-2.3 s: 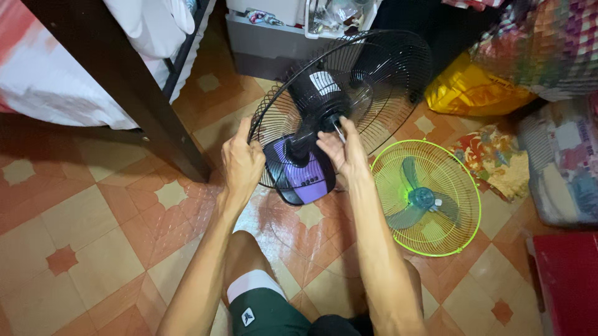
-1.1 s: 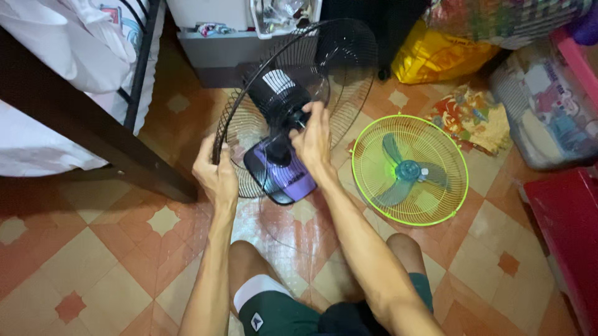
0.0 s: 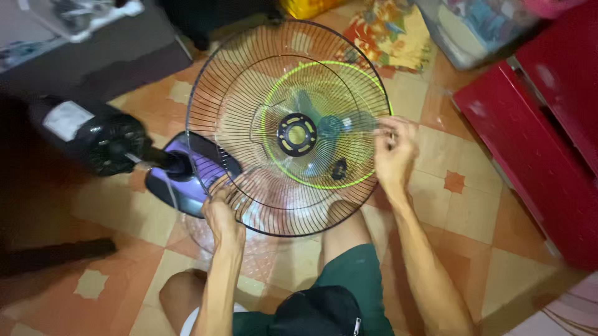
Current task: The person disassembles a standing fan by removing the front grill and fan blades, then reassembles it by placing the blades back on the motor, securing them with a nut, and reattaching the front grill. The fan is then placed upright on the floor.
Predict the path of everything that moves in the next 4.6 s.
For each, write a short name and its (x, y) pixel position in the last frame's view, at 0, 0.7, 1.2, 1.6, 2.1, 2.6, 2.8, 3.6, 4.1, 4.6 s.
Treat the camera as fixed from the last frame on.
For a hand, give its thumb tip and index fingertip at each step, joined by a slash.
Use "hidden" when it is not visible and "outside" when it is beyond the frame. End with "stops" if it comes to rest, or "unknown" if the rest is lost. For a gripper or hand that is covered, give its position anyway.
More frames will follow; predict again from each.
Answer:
black wire rear fan grill: (295, 133) (286, 111) (254, 108) (302, 118) (326, 116) stops
lime green front fan grill: (326, 125) (354, 138) (404, 143) (377, 124) (336, 112) (326, 113) (326, 113) (326, 113) (338, 116) (326, 115)
translucent blue fan blade: (330, 128) (354, 140) (408, 145) (387, 126) (345, 112) (332, 116) stops
black plastic lock nut: (339, 169) (346, 128) (306, 115) hidden hidden hidden hidden hidden hidden hidden
small white blade cap: hidden hidden (420, 155) (403, 138) (359, 122) (350, 126) stops
left hand: (227, 189)/(226, 178) (238, 181)/(234, 171) (223, 164)/(225, 156) (270, 158)/(277, 155) (251, 176)/(263, 180) (267, 179)/(276, 179) (264, 186)/(273, 184) (258, 190)/(267, 191) (277, 174)/(284, 179) (286, 169)/(292, 173)
right hand: (377, 135)/(382, 124) (394, 185)/(390, 182) (411, 206)/(410, 203) (397, 193)/(395, 187) (359, 173)/(358, 168) (354, 173)/(354, 170) (364, 176)/(359, 174) (382, 188)/(377, 184) (367, 169)/(366, 181) (365, 167)/(366, 185)

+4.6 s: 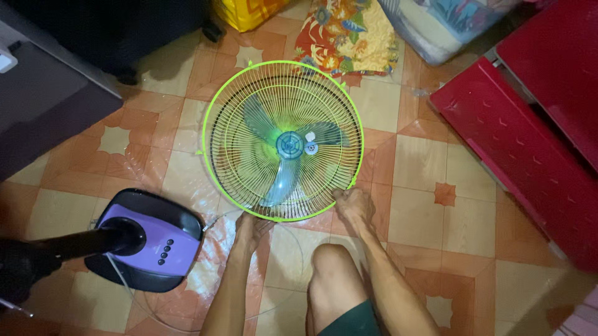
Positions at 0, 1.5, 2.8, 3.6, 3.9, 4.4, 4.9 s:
black wire rear fan grill: (283, 144) (268, 155) (223, 212) (228, 225) (234, 214) (71, 259) (6, 247)
lime green front fan grill: (282, 142) (306, 114) (298, 107) stops
translucent blue fan blade: (290, 145) (315, 118) (294, 109) stops
black plastic lock nut: hidden hidden (265, 179) (274, 206) (278, 203) (192, 207) (152, 203)
small white blade cap: (311, 148) (336, 132) (306, 132) stops
left hand: (255, 204)/(263, 205) (248, 217)/(248, 207) (220, 292)/(222, 276) (164, 305)/(173, 290) (148, 298)/(153, 290) outside outside
right hand: (335, 190)/(340, 208) (353, 191)/(350, 188) (279, 184)/(271, 168) (268, 221)/(279, 197) (270, 217)/(278, 195) (185, 224)/(191, 188) (150, 221)/(152, 190)

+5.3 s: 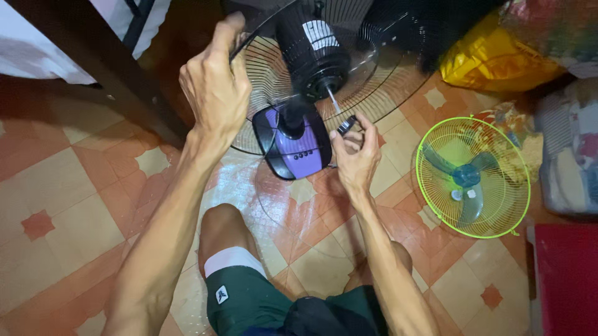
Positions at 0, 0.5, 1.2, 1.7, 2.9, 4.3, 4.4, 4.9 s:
black wire rear fan grill: (329, 79) (328, 68) (325, 57) (325, 59) (324, 60) (320, 55) stops
black plastic lock nut: (347, 125) (335, 114) (320, 81) (319, 84) (321, 88) (319, 82) stops
left hand: (235, 49)/(238, 30) (226, 55)/(234, 7) (230, 55)/(233, 5) (229, 55)/(235, 8) (229, 61)/(238, 15) (227, 60)/(232, 13) stops
right hand: (334, 132)/(358, 114) (321, 122)/(350, 98) (311, 93)/(327, 75) (313, 99)/(326, 79) (336, 80)/(319, 98) (317, 95)/(329, 75) (319, 98)/(329, 76) (314, 83)/(329, 96)

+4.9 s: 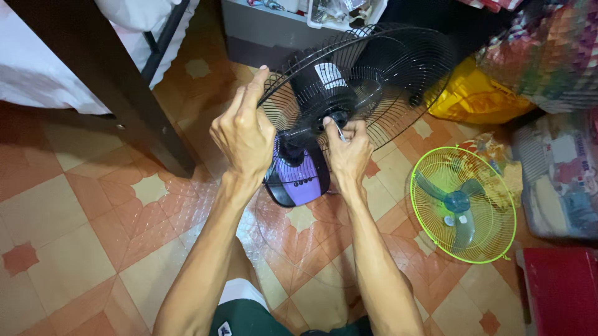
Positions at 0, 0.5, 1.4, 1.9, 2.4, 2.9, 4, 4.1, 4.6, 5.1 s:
black wire rear fan grill: (344, 105) (342, 106) (339, 107) stops
left hand: (254, 103)/(263, 64) (253, 107)/(266, 67) (253, 107)/(266, 66) (252, 110)/(265, 70) (254, 103)/(269, 68) (253, 103)/(267, 69) (258, 109)/(273, 68) (257, 107)/(273, 67) (257, 110)/(273, 71) (257, 109)/(268, 72)
right hand: (328, 119)/(342, 130) (322, 126)/(342, 127) (366, 134)/(316, 152) (375, 137)/(344, 132) (348, 140)/(300, 169) (361, 142)/(336, 137) (346, 117)/(320, 142) (349, 117)/(323, 146) (349, 120)/(318, 142) (345, 125)/(329, 135)

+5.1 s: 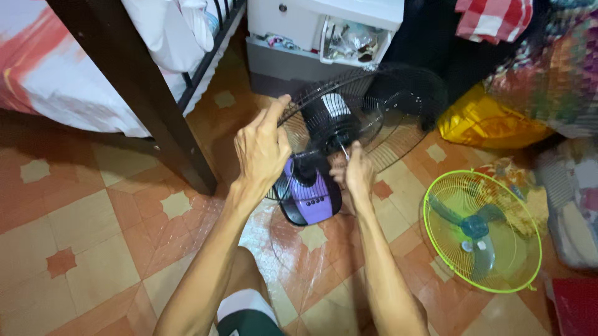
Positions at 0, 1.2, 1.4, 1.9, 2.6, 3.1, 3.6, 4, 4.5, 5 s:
black wire rear fan grill: (348, 131) (348, 134) (348, 135) (348, 139) (334, 151) stops
lime green front fan grill: (481, 231) (481, 231) (481, 231) (481, 231) (481, 231) (477, 252) (467, 247) (462, 247) stops
translucent blue fan blade: (475, 227) (475, 227) (475, 227) (475, 227) (475, 227) (475, 227) (493, 244) (488, 253) (468, 239) (500, 229)
black plastic lock nut: (339, 142) (344, 143) (341, 145) (342, 150) (333, 157) stops
small white blade cap: (467, 246) (467, 246) (467, 246) (467, 246) (467, 246) (467, 246) (467, 246) (465, 256) (463, 267) (448, 281)
left hand: (276, 126)/(285, 94) (283, 126)/(291, 100) (285, 129)/(291, 105) (285, 131)/(288, 111) (377, 232)/(383, 231) (404, 269)/(419, 256) (410, 277)/(411, 269) (428, 266)/(438, 237) (422, 249)/(424, 235) (450, 239)/(442, 236)
right hand: (356, 143)/(342, 153) (331, 149)/(357, 146) (332, 151)/(355, 156) (356, 146)/(331, 166) (437, 285)/(428, 280) (479, 320)/(497, 318) (463, 278)/(476, 274) (461, 287)/(459, 282) (448, 268)/(456, 259) (450, 279)/(439, 275)

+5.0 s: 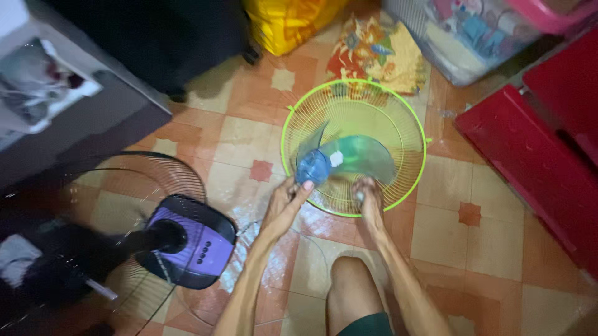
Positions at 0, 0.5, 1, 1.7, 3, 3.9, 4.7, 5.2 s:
translucent blue fan blade: (314, 167) (283, 249) outside (195, 286) (123, 280) (104, 269) (107, 270) (99, 279)
small white blade cap: (360, 196) (330, 273) (290, 278) (239, 284) (179, 276) (162, 273) (168, 262) (145, 262)
left hand: (310, 185)/(310, 177) (298, 259)/(269, 245) outside (140, 236)/(159, 226) outside outside (135, 283)/(94, 241) (128, 286)/(106, 252)
right hand: (366, 184)/(357, 187) (324, 242)/(312, 229) (296, 310)/(281, 284) (222, 261)/(219, 246) (153, 239)/(165, 249) (144, 226)/(152, 251) (172, 261)/(173, 236) (153, 262)/(157, 237)

